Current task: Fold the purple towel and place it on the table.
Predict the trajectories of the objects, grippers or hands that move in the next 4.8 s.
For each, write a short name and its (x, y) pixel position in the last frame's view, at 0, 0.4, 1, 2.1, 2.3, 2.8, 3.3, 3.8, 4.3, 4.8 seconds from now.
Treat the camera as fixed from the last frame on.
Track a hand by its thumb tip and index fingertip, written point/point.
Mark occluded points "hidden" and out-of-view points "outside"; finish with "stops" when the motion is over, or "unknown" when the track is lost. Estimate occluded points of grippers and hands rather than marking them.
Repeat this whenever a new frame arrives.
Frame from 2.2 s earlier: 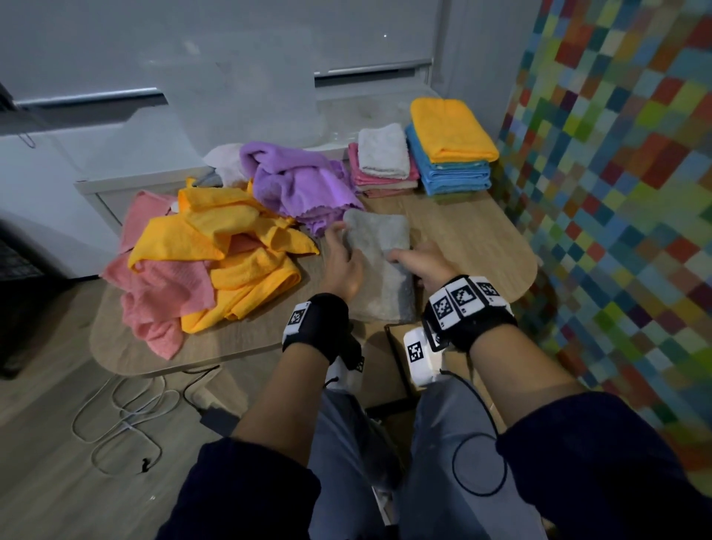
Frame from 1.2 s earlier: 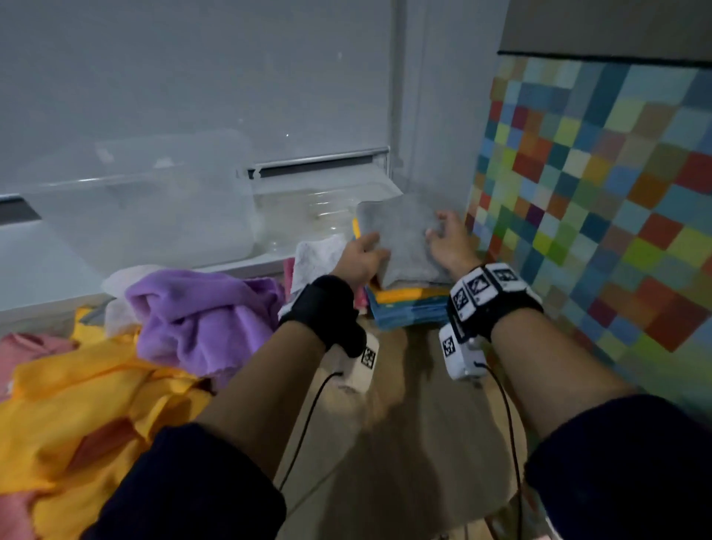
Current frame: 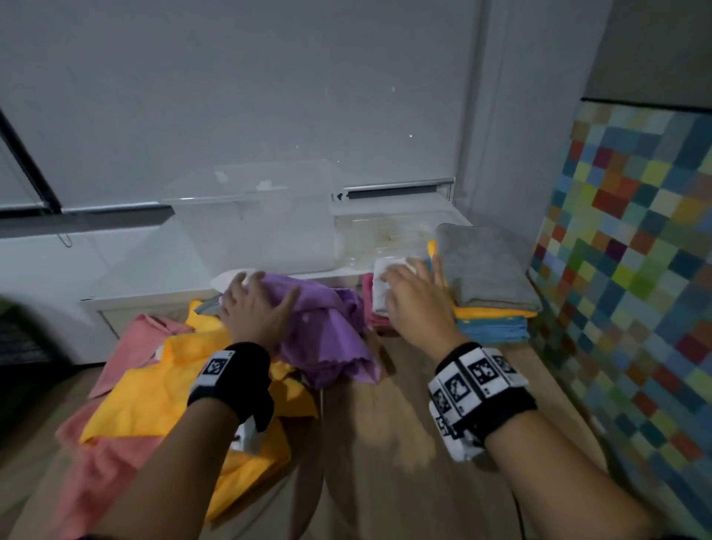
purple towel: (320, 328) (329, 331) (342, 368) (413, 439) (410, 438) (417, 424) (408, 421) (397, 374) (403, 374) (386, 436)
left hand: (298, 288)/(262, 276) (292, 304)/(280, 296) (324, 346)/(306, 300) (340, 380)/(335, 395) (342, 371)/(330, 392) unknown
right hand: (393, 290)/(383, 276) (356, 337)/(351, 325) (358, 277)/(338, 270) (491, 434)/(495, 424) (458, 423)/(464, 414) (468, 411)/(482, 413) (479, 408)/(484, 402) (588, 271)/(578, 245) (639, 213)/(645, 215) (465, 416)/(470, 423)

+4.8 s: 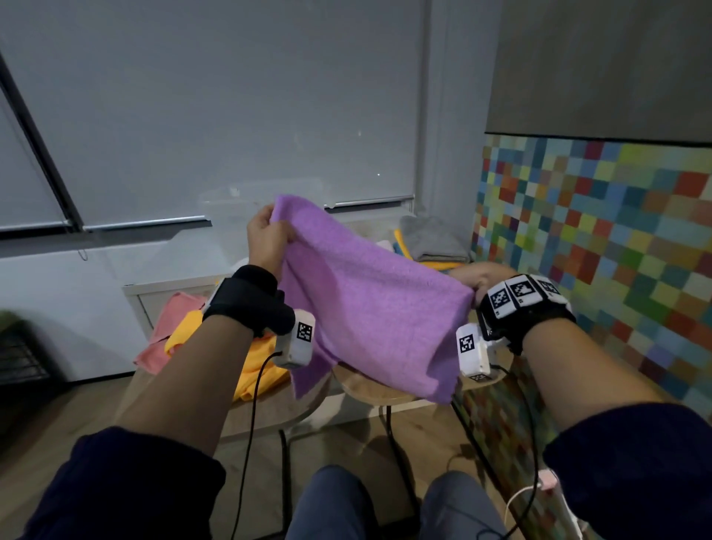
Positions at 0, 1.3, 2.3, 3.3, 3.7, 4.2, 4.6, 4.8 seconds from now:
purple towel: (373, 306) (380, 229) (382, 229) (391, 218) (403, 346) (398, 345) stops
left hand: (290, 234)/(295, 217) (261, 165)/(280, 146) (264, 157)/(266, 136) (284, 167)/(277, 152) (338, 318)/(333, 307) (319, 301)/(319, 299) (320, 320)/(313, 310) (315, 324)/(321, 314)
right hand: (412, 277)/(419, 297) (495, 134)/(495, 111) (507, 119)/(514, 104) (510, 133)/(517, 133) (483, 279)/(481, 286) (458, 284)/(464, 301) (437, 286)/(449, 301) (450, 298)/(452, 301)

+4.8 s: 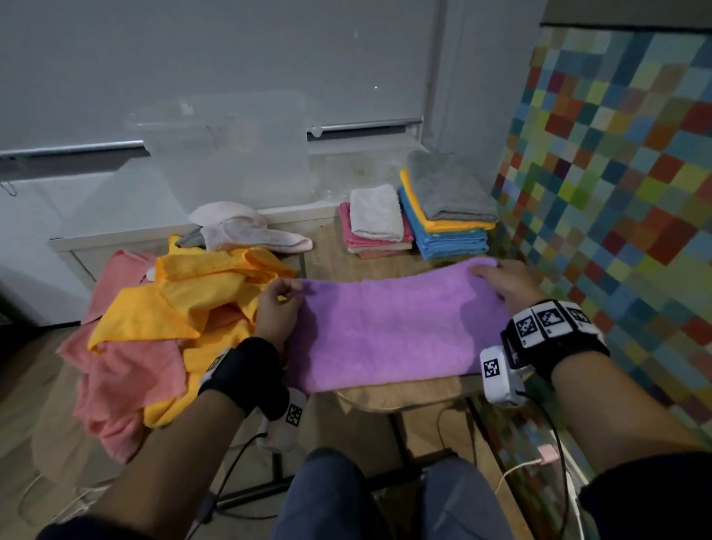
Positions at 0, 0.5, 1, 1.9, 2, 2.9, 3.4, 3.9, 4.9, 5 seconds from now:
purple towel: (397, 328) (391, 326) (402, 324) (401, 331) (404, 332) (405, 350) (403, 321) (399, 326) (399, 329) (402, 332)
left hand: (295, 301)/(302, 291) (307, 291)/(297, 275) (363, 314)/(352, 290) (371, 352)/(361, 322) (366, 356)/(358, 324) (319, 391)/(320, 363) (291, 274)/(284, 298) (307, 339)/(298, 335) (311, 341)/(313, 343) (308, 334)/(312, 333)
right hand: (470, 270)/(473, 274) (472, 267)/(476, 250) (383, 309)/(388, 285) (420, 343)/(422, 316) (450, 344)/(453, 319) (513, 369)/(494, 348) (501, 272)/(518, 263) (500, 338)/(509, 339) (513, 305)/(510, 304) (528, 299)/(519, 299)

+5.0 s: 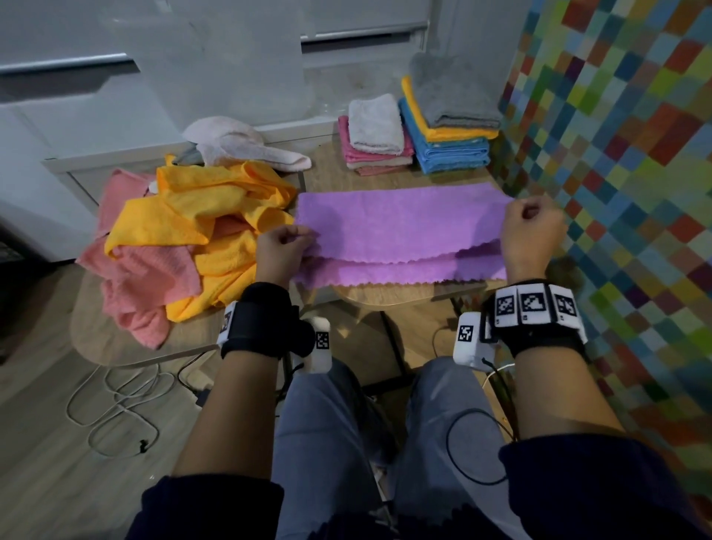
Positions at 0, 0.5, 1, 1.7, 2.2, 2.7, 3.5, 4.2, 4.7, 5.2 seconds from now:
purple towel: (400, 235) (399, 235) (402, 238) (402, 240) (405, 242) (405, 247) (406, 248) (410, 250) (390, 251) (374, 241)
left hand: (311, 240)/(314, 237) (314, 255)/(306, 269) (328, 272)/(320, 277) (316, 209)/(307, 195) (314, 216)/(324, 214) (315, 266)/(321, 261) (379, 251)/(372, 221) (391, 257)/(379, 228) (380, 238)/(377, 231) (375, 215)/(371, 227)
right hand: (523, 200)/(515, 201) (512, 247)/(523, 259) (496, 266)/(510, 270) (503, 194)/(502, 185) (500, 223)/(501, 223) (521, 250)/(513, 255) (401, 239)/(401, 212) (487, 252)/(506, 279) (436, 236)/(449, 213) (390, 238)/(380, 235)

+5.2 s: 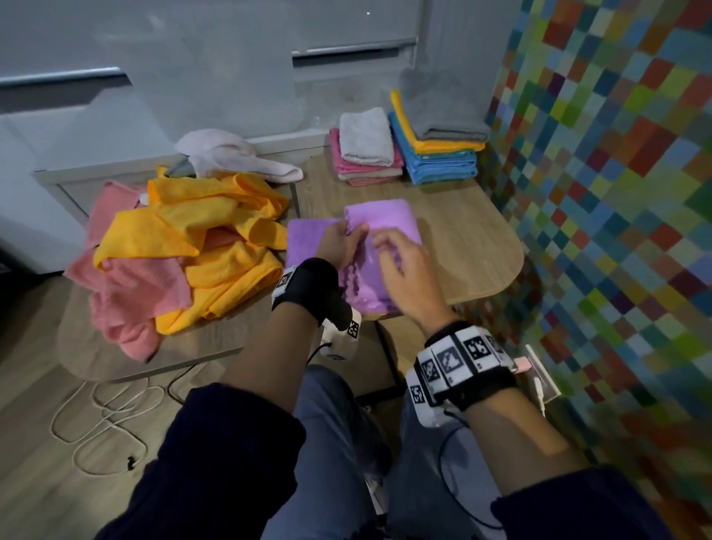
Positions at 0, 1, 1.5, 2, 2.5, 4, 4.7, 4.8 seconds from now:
purple towel: (365, 252) (368, 250) (362, 223) (328, 229) (347, 234) (443, 59) (428, 57) (428, 57)
left hand: (366, 226)/(362, 237) (376, 264)/(370, 238) (361, 186)/(373, 203) (334, 219)/(347, 228) (342, 217)/(326, 246) (414, 113)/(405, 105) (314, 150)/(317, 145) (287, 164)/(277, 152)
right hand: (380, 249)/(370, 246) (405, 250)/(415, 260) (377, 221)/(407, 198) (343, 234)/(349, 203) (362, 226)/(371, 204) (430, 87)/(428, 70) (443, 53)/(448, 53) (427, 49)/(426, 42)

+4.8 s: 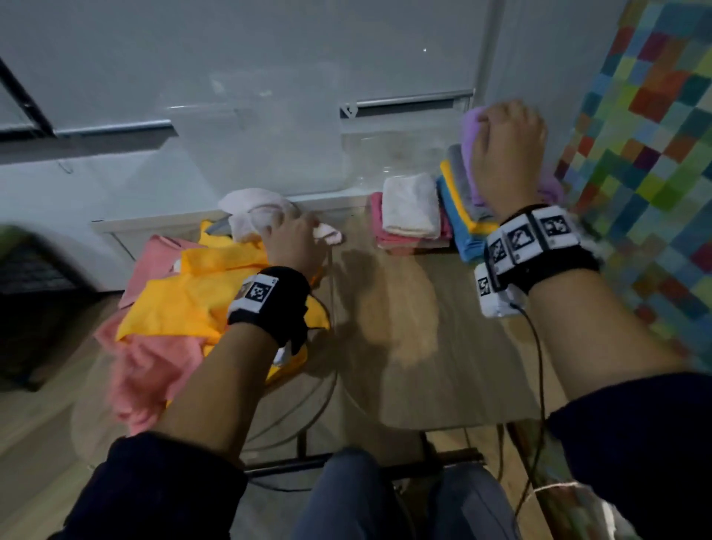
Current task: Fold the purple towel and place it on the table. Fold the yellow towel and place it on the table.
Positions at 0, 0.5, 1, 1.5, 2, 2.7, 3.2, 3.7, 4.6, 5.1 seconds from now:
yellow towel: (195, 292) (211, 285) (320, 261) (329, 339) (413, 311) (481, 350) (462, 342) (431, 339) (431, 321) (424, 310)
left hand: (324, 236)/(315, 222) (305, 237)/(309, 228) (351, 168)/(341, 174) (389, 140)/(372, 136) (377, 307)/(366, 275) (387, 325)/(383, 315) (370, 267)/(356, 267) (455, 203)/(443, 240) (429, 311)/(420, 290) (300, 244)/(299, 270)
right hand: (488, 128)/(487, 118) (342, 276)/(344, 255) (355, 236)/(361, 226) (373, 258)/(373, 241) (558, 152)/(556, 171) (587, 242)/(581, 242) (576, 247)/(591, 280) (437, 244)/(445, 240) (454, 111)/(475, 120) (638, 150)/(644, 175)

